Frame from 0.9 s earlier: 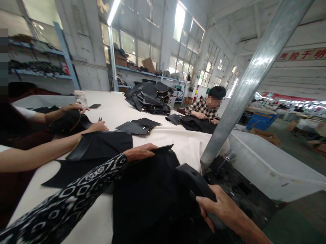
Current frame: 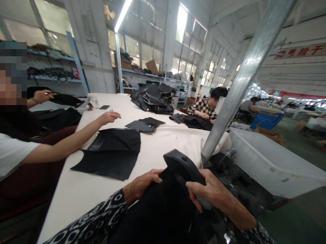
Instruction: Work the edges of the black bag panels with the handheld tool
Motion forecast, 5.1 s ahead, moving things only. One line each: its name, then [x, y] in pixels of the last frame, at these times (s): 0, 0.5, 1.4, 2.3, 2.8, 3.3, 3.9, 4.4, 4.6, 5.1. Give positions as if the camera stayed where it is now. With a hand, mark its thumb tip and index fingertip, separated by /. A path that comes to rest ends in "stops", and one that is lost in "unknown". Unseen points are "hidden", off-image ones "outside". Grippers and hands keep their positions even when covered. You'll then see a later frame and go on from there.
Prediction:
black handheld tool with hose: [187, 172] [188, 177] [192, 192] [199, 206] [203, 213] [178, 174] [179, 158] [173, 161] [180, 166] [200, 175]
black bag panel with gold hardware: [160, 210] [157, 214] [158, 209] [126, 140] [138, 171] [137, 169] [136, 168] [137, 167] [137, 168] [130, 144]
left hand: [159, 182]/[170, 173] [159, 187]/[171, 174] [153, 185]/[163, 170] [148, 121]/[158, 117] [144, 179]/[149, 175] [138, 175]/[143, 174] [137, 174]/[141, 174] [139, 174]/[139, 164] [142, 175]/[142, 165] [141, 147]/[150, 138]
right hand: [186, 183]/[193, 196] [187, 188]/[194, 201] [190, 208]/[196, 218] unknown

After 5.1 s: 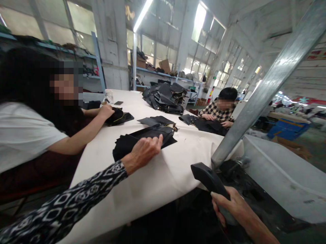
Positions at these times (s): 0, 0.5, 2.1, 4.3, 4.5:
black handheld tool with hose: [212, 182] [208, 203] [205, 186] hidden [170, 194]
black bag panel with gold hardware: [143, 141] [150, 167] [145, 172] hidden [147, 159]
left hand: [152, 145]/[162, 137] [161, 191]/[168, 178] [153, 198]/[165, 190] unknown
right hand: [208, 193]/[215, 207] [206, 215]/[213, 232] [202, 193]/[207, 207] unknown

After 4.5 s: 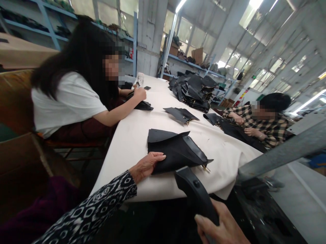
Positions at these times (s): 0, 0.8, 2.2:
black handheld tool with hose: [198, 194] [212, 180] hidden
black bag panel with gold hardware: [176, 150] [170, 153] [178, 167]
left hand: [168, 157]/[165, 158] [168, 163]/[169, 159] [170, 151]/[172, 160]
right hand: [196, 212]/[196, 212] [206, 192]/[210, 208] unknown

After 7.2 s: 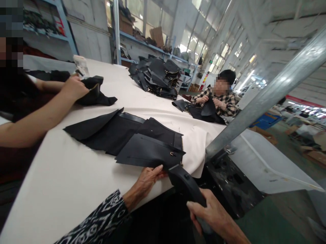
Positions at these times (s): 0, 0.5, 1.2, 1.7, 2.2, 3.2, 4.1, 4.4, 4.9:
black handheld tool with hose: [188, 188] [192, 188] [193, 189] [177, 195] [158, 201] hidden [188, 169] [206, 182] [204, 201]
black bag panel with gold hardware: [152, 145] [152, 145] [152, 156] [156, 158] [157, 162] [157, 161] [154, 166] [159, 167] [157, 165]
left hand: [165, 166]/[170, 168] [165, 165]/[170, 169] [166, 178]/[170, 178] [140, 186]/[140, 174] [138, 192]/[145, 189] [135, 182]/[140, 167] [126, 187]/[136, 164] [130, 171]/[133, 157] [161, 166]/[166, 162]
right hand: [188, 201]/[192, 211] [190, 204]/[196, 215] [191, 208]/[198, 222] unknown

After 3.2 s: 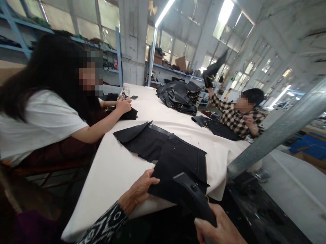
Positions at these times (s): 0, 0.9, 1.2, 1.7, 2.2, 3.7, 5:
black handheld tool with hose: hidden [208, 178] [226, 197] [224, 217] [208, 211] [231, 225] hidden
left hand: [161, 182]/[165, 171] [154, 185]/[161, 168] [157, 172]/[160, 161] [181, 175]/[185, 173] [180, 173]/[186, 169] [186, 176]/[186, 174] [185, 175]/[182, 176]

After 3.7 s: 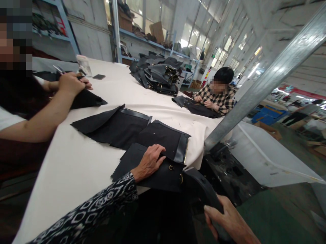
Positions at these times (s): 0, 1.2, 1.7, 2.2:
black handheld tool with hose: [204, 190] hidden hidden [201, 200]
black bag panel with gold hardware: [155, 156] [154, 156] [153, 159] [147, 151]
left hand: [164, 157]/[165, 155] [164, 155]/[161, 158] [162, 167]/[161, 163] [159, 156]/[158, 157]

